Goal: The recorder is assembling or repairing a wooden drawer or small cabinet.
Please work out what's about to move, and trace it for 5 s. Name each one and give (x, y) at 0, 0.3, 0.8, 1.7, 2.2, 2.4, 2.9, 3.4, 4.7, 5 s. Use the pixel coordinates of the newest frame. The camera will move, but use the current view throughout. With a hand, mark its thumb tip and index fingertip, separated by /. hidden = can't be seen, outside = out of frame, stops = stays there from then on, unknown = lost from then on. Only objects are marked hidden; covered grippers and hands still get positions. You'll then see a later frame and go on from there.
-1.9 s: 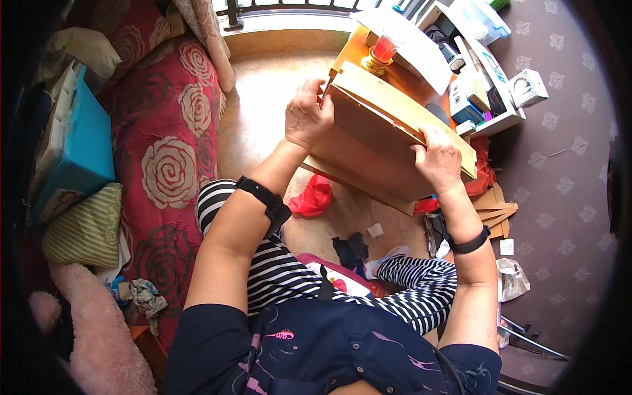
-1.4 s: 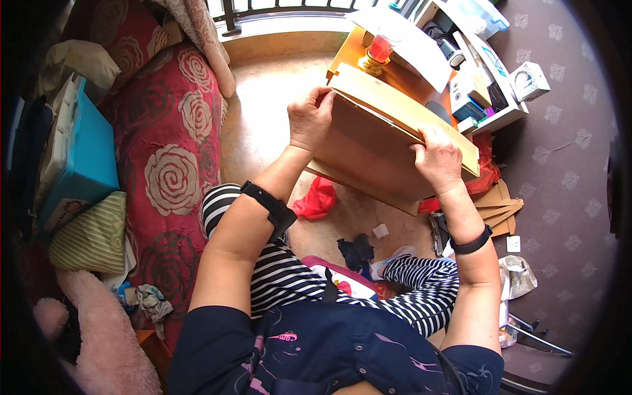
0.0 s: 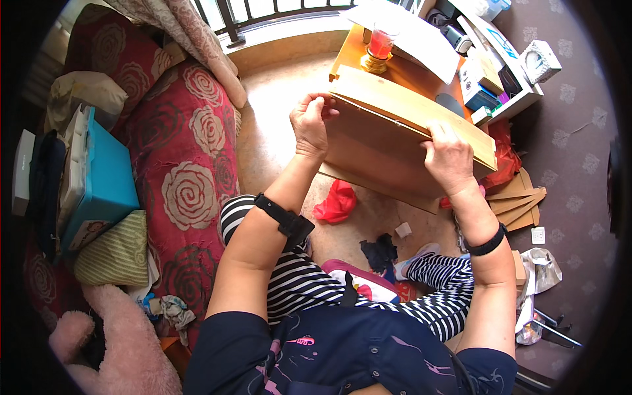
thin brown plywood panel: (380, 154) (380, 154) (381, 154) (378, 154) (374, 180) (380, 190) (382, 188) (379, 161) (452, 142) (468, 146)
left hand: (326, 99)/(329, 97) (331, 96)/(332, 101) (332, 95)/(334, 100) (320, 106)/(317, 101) (307, 142)/(307, 139) (295, 162)/(301, 160) (303, 161)/(310, 162) (311, 125)/(308, 116) (331, 89)/(341, 92) (374, 124)/(382, 134)

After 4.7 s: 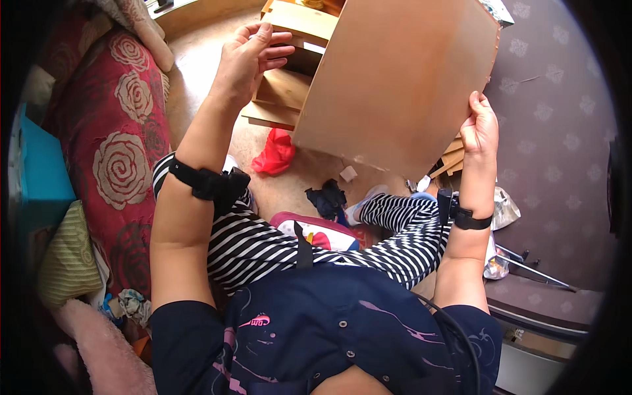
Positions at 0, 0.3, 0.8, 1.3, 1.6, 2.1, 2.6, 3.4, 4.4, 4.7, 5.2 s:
thin brown plywood panel: (397, 81) (417, 80) (415, 71) (347, 95) (334, 94) (338, 85) (329, 84) (331, 84) (320, 84) stops
left hand: (266, 25)/(277, 29) (314, 54)/(323, 67) (264, 31)/(273, 37) (290, 66)/(295, 51) (305, 55)/(307, 47) (320, 38)/(322, 40) (320, 38)/(321, 37) (323, 22)/(323, 31) (313, 19)/(316, 28) stops
right hand: (473, 93)/(469, 90) (485, 99)/(480, 93) (485, 103)/(485, 96) (414, 102)/(415, 92) (404, 93)/(402, 84) (365, 37)/(371, 21) (344, 18)/(348, 13) (347, 18)/(350, 15) (339, 24)/(336, 14) (339, 27)/(341, 16) (339, 22)/(333, 14)

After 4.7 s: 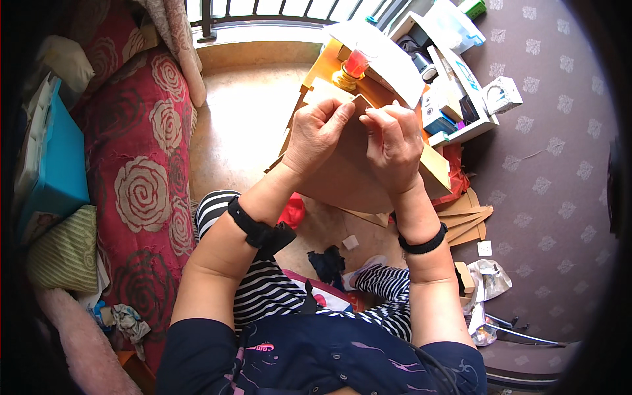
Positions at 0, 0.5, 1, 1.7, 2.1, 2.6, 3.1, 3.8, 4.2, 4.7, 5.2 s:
thin brown plywood panel: (348, 170) (347, 169) (350, 175) (347, 185) (340, 185) (341, 189) (341, 186) (342, 183) (342, 185) (345, 206) (362, 185)
left hand: (351, 108)/(349, 113) (350, 108)/(348, 114) (353, 111)/(350, 116) (354, 123)/(349, 129) (351, 133)/(346, 138) (352, 147)/(347, 147) (347, 142)/(342, 145) (344, 140)/(338, 145) (308, 124)/(310, 132) (292, 131)/(296, 139) (284, 126)/(288, 128)
right hand: (369, 119)/(374, 111) (371, 115)/(367, 108) (374, 109)/(374, 108) (374, 129)/(377, 127) (382, 125)/(371, 124) (371, 146)/(365, 149) (392, 134)/(389, 135) (426, 151)/(428, 150) (450, 181)/(441, 176) (417, 218)/(435, 210) (430, 203)/(437, 200)

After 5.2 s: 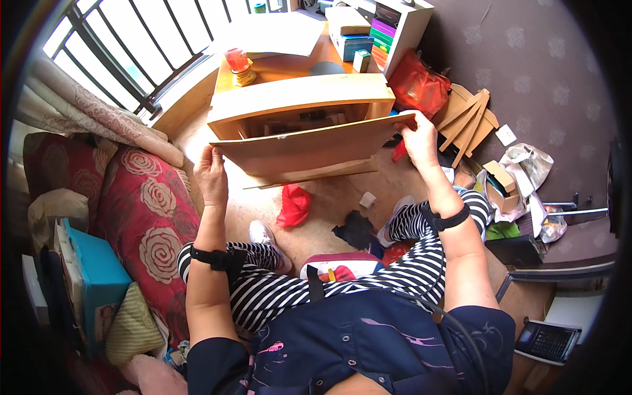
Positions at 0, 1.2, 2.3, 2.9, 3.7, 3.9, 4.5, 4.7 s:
thin brown plywood panel: (308, 150) (303, 149) (300, 143) (306, 140) (296, 143) stops
left hand: (216, 147)/(222, 146) (227, 145)/(225, 142) (225, 137)/(222, 135) (228, 132)/(219, 128) (236, 125)/(222, 124) (239, 125)/(224, 124) stops
right hand: (396, 124)/(402, 117) (398, 119)/(403, 107) (396, 109)/(404, 103) (385, 111)/(394, 94) (322, 131)/(326, 90) (310, 134)/(302, 77) (308, 124)/(292, 75) (307, 121)/(296, 76)

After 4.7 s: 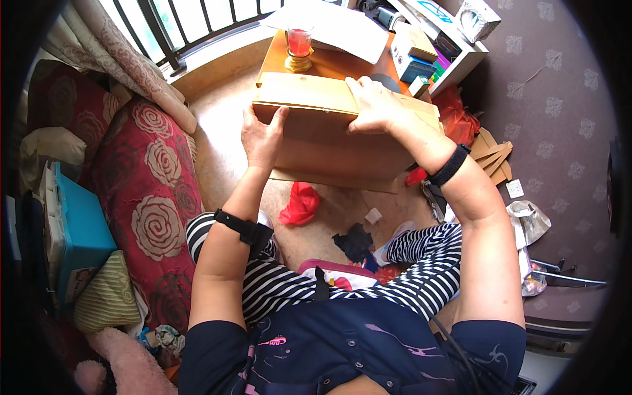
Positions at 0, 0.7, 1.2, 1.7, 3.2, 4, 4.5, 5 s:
thin brown plywood panel: (336, 147) (338, 150) (334, 150) (338, 147) (333, 138) (327, 137) (325, 139) (333, 148)
left hand: (285, 108)/(261, 104) (311, 113)/(258, 100) (305, 110)/(257, 91) (314, 161)/(313, 161) (314, 154)/(324, 150) (302, 147)/(312, 148) (304, 149)/(314, 149) (270, 122)/(283, 128)
right hand: (352, 128)/(352, 80) (355, 132)/(351, 80) (358, 121)/(351, 76) (356, 125)/(348, 77) (371, 129)/(359, 74) (371, 130)/(360, 73) (368, 134)/(357, 74) (348, 131)/(342, 124)

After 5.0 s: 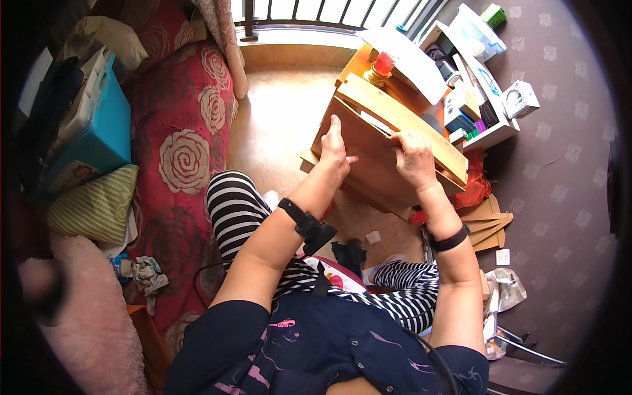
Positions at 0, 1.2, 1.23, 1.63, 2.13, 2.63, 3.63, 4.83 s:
thin brown plywood panel: (377, 158) (378, 193) (376, 193) (364, 193) (370, 191) (372, 199) stops
left hand: (335, 115)/(337, 127) (352, 169)/(355, 172) (351, 171)/(354, 174) (305, 159)/(311, 157) (293, 147)/(297, 144) (283, 153)/(294, 151) (305, 164)/(301, 149) (316, 167)/(309, 150)
right hand: (396, 148)/(395, 141) (434, 238)/(438, 224) (432, 238)/(435, 225) (426, 244)/(425, 236) (431, 243)/(430, 235) (437, 255)/(430, 235) (445, 233)/(444, 225) (447, 145)/(447, 142)

